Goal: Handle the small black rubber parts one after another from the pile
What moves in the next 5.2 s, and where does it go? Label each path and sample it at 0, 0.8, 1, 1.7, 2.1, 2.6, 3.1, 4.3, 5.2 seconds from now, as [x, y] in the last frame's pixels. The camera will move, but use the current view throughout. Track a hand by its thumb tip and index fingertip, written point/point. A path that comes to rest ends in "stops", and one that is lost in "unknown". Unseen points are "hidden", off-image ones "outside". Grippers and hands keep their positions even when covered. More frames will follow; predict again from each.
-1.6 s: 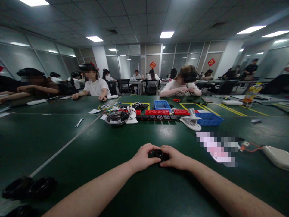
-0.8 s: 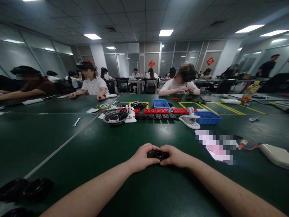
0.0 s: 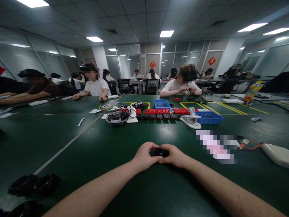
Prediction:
small black round rubber part: [159, 153] [157, 151] [159, 155] [159, 155] [159, 154] [158, 151] [158, 151] [158, 150] [161, 161]
left hand: [161, 159]/[159, 150] [160, 157]/[159, 149] [161, 162]/[161, 152] [161, 161]/[161, 152] [161, 160]/[159, 152] [160, 155]/[157, 149] [162, 159]/[156, 146] [159, 158]/[155, 152] [160, 174]/[160, 162]
right hand: [160, 162]/[162, 156] [159, 163]/[156, 148] [163, 166]/[157, 156] [163, 165]/[160, 158] [161, 163]/[160, 157] [159, 155]/[162, 154] [159, 166]/[161, 151] [157, 154]/[160, 149] [167, 166]/[157, 158]

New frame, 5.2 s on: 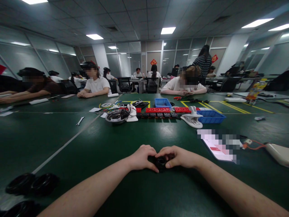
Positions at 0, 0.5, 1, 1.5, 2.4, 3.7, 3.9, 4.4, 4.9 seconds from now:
small black round rubber part: [161, 162] [161, 150] [158, 152] [160, 156] [160, 150] [160, 163] [161, 159] [159, 152] [157, 153]
left hand: [159, 174]/[160, 162] [159, 159]/[157, 141] [163, 161]/[156, 153] [159, 165]/[159, 156] [160, 161]/[157, 141] [159, 177]/[158, 165] [160, 170]/[161, 156] [162, 164]/[158, 147] [161, 161]/[156, 153]
right hand: [167, 167]/[157, 158] [162, 155]/[162, 139] [158, 155]/[162, 150] [163, 161]/[156, 151] [160, 155]/[160, 139] [165, 171]/[155, 160] [164, 166]/[157, 156] [158, 158]/[160, 144] [158, 157]/[159, 149]

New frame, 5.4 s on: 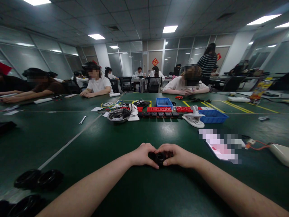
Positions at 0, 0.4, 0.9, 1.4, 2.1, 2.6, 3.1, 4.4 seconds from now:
small black round rubber part: [161, 158] [161, 151] [159, 152] [159, 152] [162, 158] [162, 151] [159, 152] [162, 149]
left hand: [159, 170]/[160, 158] [160, 159]/[161, 149] [165, 164]/[159, 151] [163, 161]/[158, 154] [161, 171]/[162, 157] [163, 162]/[160, 142] [163, 162]/[157, 153] [160, 158]/[161, 143]
right hand: [164, 165]/[155, 154] [163, 157]/[160, 148] [161, 155]/[162, 149] [160, 156]/[160, 149] [166, 165]/[157, 155] [162, 158]/[159, 145] [160, 159]/[160, 151] [162, 153]/[161, 146]

